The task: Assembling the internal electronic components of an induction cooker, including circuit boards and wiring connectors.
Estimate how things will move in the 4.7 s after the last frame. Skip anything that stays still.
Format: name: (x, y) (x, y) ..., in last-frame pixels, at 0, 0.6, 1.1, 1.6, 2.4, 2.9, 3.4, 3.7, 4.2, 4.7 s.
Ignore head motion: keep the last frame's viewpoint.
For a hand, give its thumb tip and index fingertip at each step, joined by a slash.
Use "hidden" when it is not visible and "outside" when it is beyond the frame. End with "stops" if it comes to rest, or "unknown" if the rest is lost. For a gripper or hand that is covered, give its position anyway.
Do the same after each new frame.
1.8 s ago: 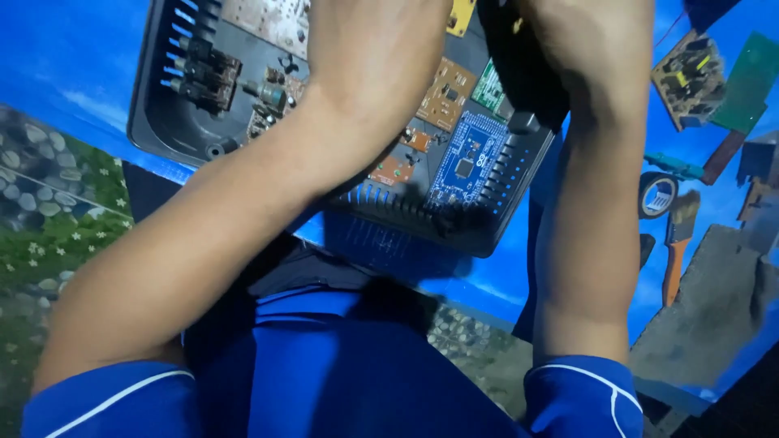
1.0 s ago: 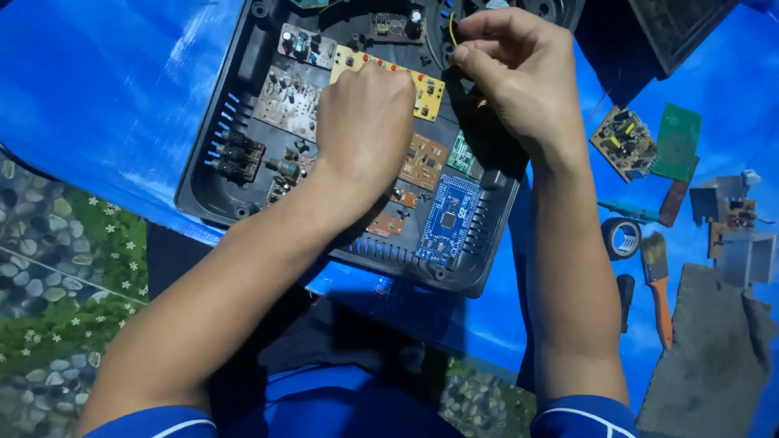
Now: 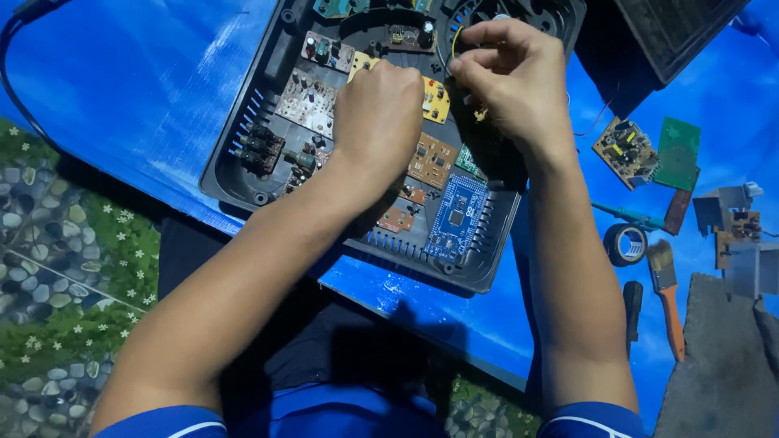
yellow fan wire with connector: (455, 40) (446, 39) (446, 42) (447, 40) (447, 33) (449, 33) (438, 41) (438, 41) (435, 46) (447, 35)
right hand: (457, 64)/(464, 35) (445, 61)/(450, 43) (443, 67)/(446, 50) (446, 68)/(447, 46) (454, 65)/(435, 48) (440, 73)/(435, 49) (441, 73)/(449, 37) (440, 68)/(444, 46) (441, 61)/(440, 34) (437, 66)/(433, 47)

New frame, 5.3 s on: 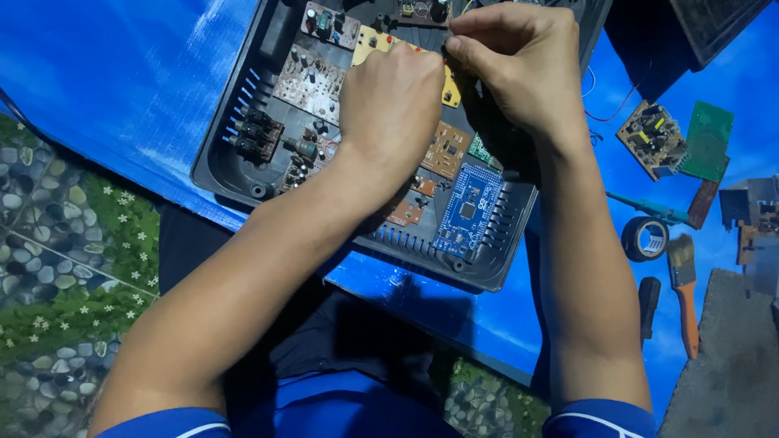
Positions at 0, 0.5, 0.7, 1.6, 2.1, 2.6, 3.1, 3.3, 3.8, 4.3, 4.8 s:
left hand: (411, 83)/(411, 80) (412, 82)/(412, 81) (412, 83)/(411, 81) (413, 84)/(413, 83) (415, 81)/(413, 82) (414, 82)/(413, 80) (433, 69)/(434, 60) (457, 63)/(453, 50) (455, 44)/(458, 49) (427, 47)/(423, 49) (398, 73)/(396, 79)
right hand: (451, 44)/(453, 20) (452, 48)/(453, 25) (450, 50)/(453, 29) (457, 51)/(457, 29) (455, 56)/(456, 31) (455, 55)/(457, 29) (463, 37)/(469, 12) (471, 35)/(478, 9) (473, 31)/(483, 7) (466, 36)/(480, 20) (457, 44)/(471, 25)

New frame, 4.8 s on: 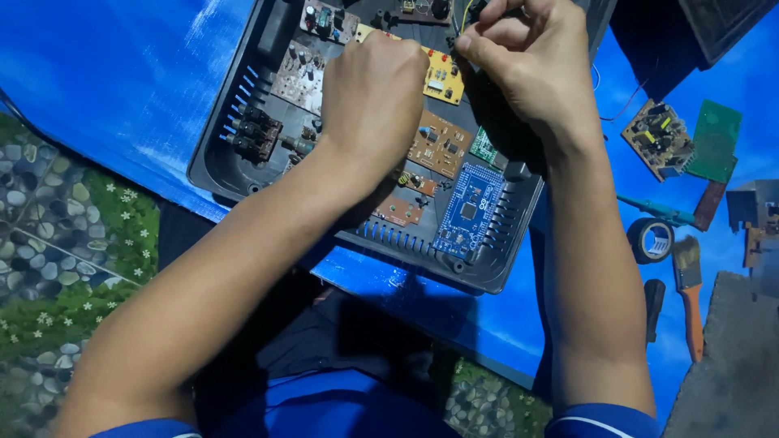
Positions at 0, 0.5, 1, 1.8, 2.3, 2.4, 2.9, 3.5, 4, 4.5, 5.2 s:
right hand: (462, 39)/(477, 20) (460, 41)/(476, 19) (461, 41)/(478, 19) (461, 40)/(480, 16) (461, 41)/(481, 16) (460, 41)/(480, 16) (458, 44)/(478, 19) (456, 45)/(477, 18) (454, 47)/(473, 23) (458, 48)/(452, 36) (450, 59)/(450, 43)

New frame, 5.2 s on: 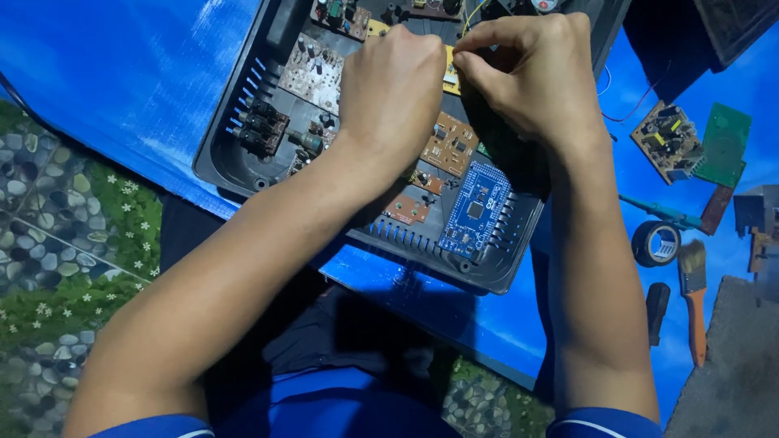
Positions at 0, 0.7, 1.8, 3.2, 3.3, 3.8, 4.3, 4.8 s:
yellow fan wire with connector: (470, 17) (467, 19) (476, 16) (488, 6) stops
left hand: (422, 65)/(421, 60) (418, 66)/(420, 63) (421, 61)/(418, 61) (36, 194)/(45, 194) (60, 195)/(69, 199) (209, 209)/(191, 222) (207, 206)/(185, 218) (208, 206)/(184, 218)
right hand: (464, 53)/(465, 36) (462, 51)/(468, 31) (473, 50)/(490, 37) (522, 52)/(536, 1) (497, 70)/(515, 13) (473, 77)/(493, 27) (485, 89)/(502, 41) (514, 79)/(538, 18)

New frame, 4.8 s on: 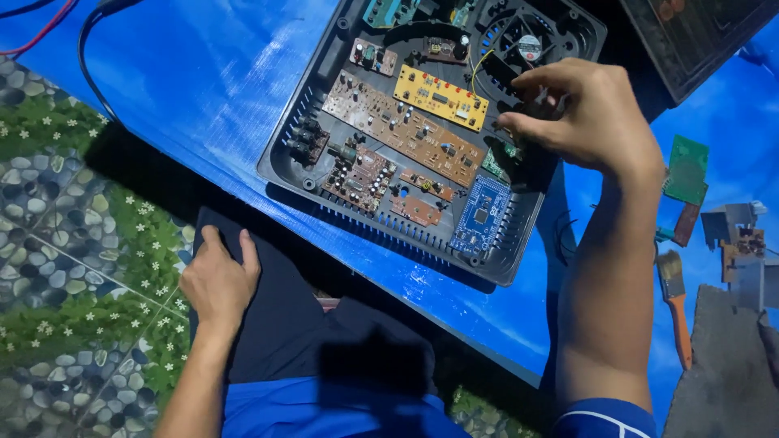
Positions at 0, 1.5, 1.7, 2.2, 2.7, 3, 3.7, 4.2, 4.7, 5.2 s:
short white wire: (590, 116) (590, 116) (590, 116) (590, 116) (590, 116) (590, 116) (590, 116) (590, 116) (605, 109) (621, 100)
right hand: (505, 124)/(520, 80) (477, 129)/(494, 97) (477, 130)/(495, 97) (510, 130)/(525, 87) (554, 133)/(563, 96) (564, 131)/(571, 94) (599, 124)/(610, 89) (731, 121)/(747, 91) (603, 131)/(611, 112) (629, 117)/(636, 105)

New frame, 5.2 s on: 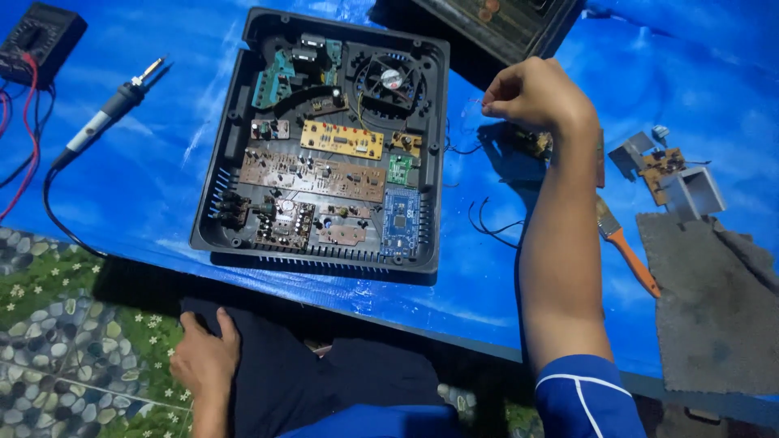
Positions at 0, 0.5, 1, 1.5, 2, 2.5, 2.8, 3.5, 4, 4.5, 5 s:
short white wire: (477, 105) (531, 74) (516, 133) hidden hidden hidden hidden hidden (508, 153) (493, 167) (462, 181)
short black wire: (464, 150) (464, 150) (464, 150) (464, 150) (462, 149) (488, 122) (501, 113) (551, 94) (588, 95) (524, 122) (467, 146)
left hand: (220, 313)/(198, 327) (208, 308)/(192, 301) (264, 247)/(256, 231) (286, 269)/(284, 257) (248, 294)/(244, 285) (309, 280)/(305, 264) (319, 278)/(316, 260) (408, 223)/(398, 198) (509, 192)/(493, 147) (478, 174)/(494, 174) (446, 187)/(460, 204)
right hand: (490, 115)/(492, 104) (545, 77)/(544, 64) (541, 136)/(519, 127) (519, 151)/(509, 139) (485, 160)/(489, 153) (500, 145)/(504, 136) (503, 139)/(505, 133) (537, 136)/(535, 130) (543, 147)/(544, 139) (537, 135)/(541, 125) (462, 194)/(455, 170)

